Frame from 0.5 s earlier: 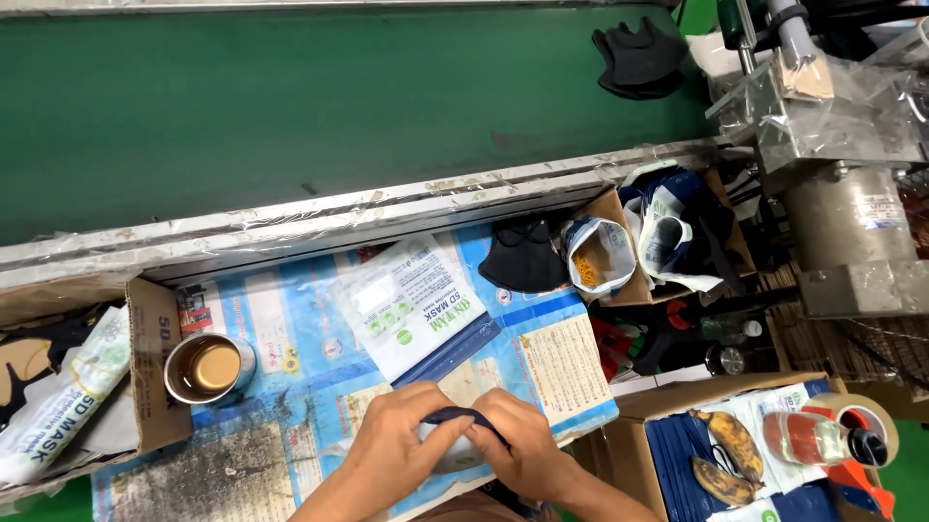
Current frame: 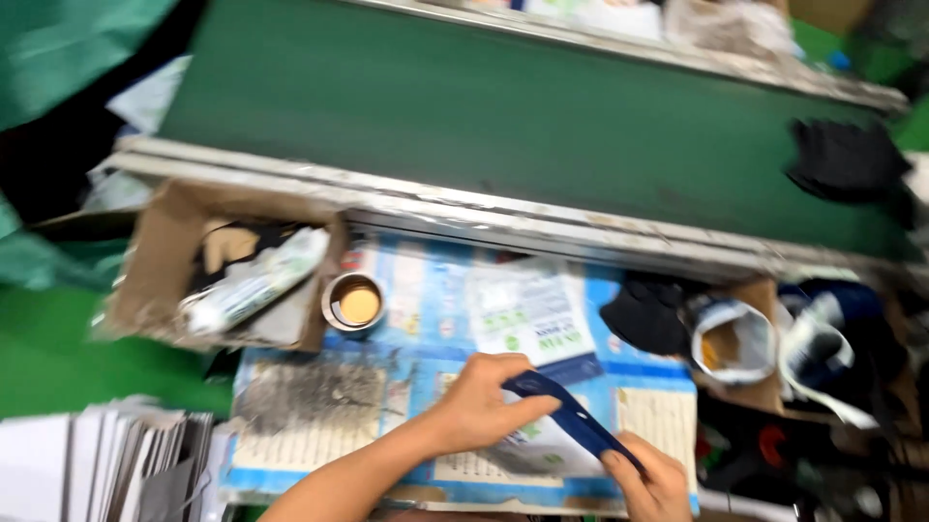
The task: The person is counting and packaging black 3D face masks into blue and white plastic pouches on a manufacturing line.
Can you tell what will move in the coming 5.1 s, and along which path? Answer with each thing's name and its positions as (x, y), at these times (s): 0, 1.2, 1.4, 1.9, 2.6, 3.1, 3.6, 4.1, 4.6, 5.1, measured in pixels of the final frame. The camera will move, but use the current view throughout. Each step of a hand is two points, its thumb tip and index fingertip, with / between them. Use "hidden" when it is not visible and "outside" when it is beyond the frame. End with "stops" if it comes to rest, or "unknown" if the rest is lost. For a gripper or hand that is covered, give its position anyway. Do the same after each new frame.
bunch of black face masks: (845, 160) (845, 160) (845, 160) (845, 160) (845, 160) (845, 160) (673, 133) (506, 396) (524, 394) (518, 459)
left hand: (549, 405)/(546, 394) (536, 383)/(532, 331) (536, 371)/(527, 321) (537, 374)/(523, 317) (529, 367)/(513, 312) (525, 365)/(508, 311) (521, 362)/(502, 310) (494, 399)/(496, 353) (464, 402)/(501, 400) (503, 468)/(516, 425)
right hand: (607, 456)/(609, 446) (621, 198)/(646, 165) (607, 189)/(637, 160) (611, 189)/(643, 159) (610, 192)/(642, 160) (628, 173)/(676, 113) (679, 166)/(694, 140) (517, 431)/(533, 358) (527, 450)/(530, 422) (525, 447)/(524, 404)

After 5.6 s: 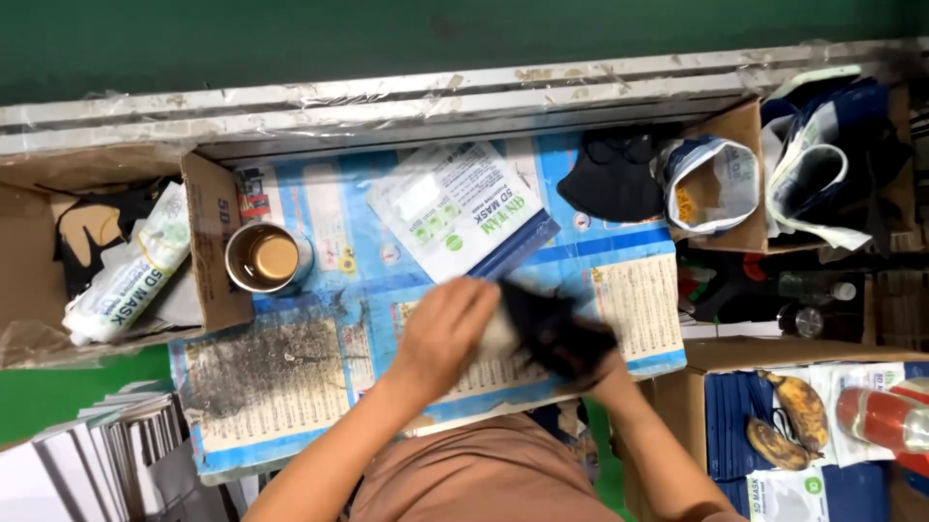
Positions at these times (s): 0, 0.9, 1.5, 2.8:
bunch of black face masks: (559, 334) (548, 304) hidden hidden
blue and white plastic pouch: (464, 215) (474, 235) (491, 336) (505, 392)
left hand: (484, 321)/(492, 288) (476, 269)/(473, 264) (541, 399)/(543, 380) (516, 381)/(508, 372)
right hand: (537, 366)/(533, 312) (523, 314)/(518, 311) (527, 355)/(525, 318) (532, 382)/(535, 380)

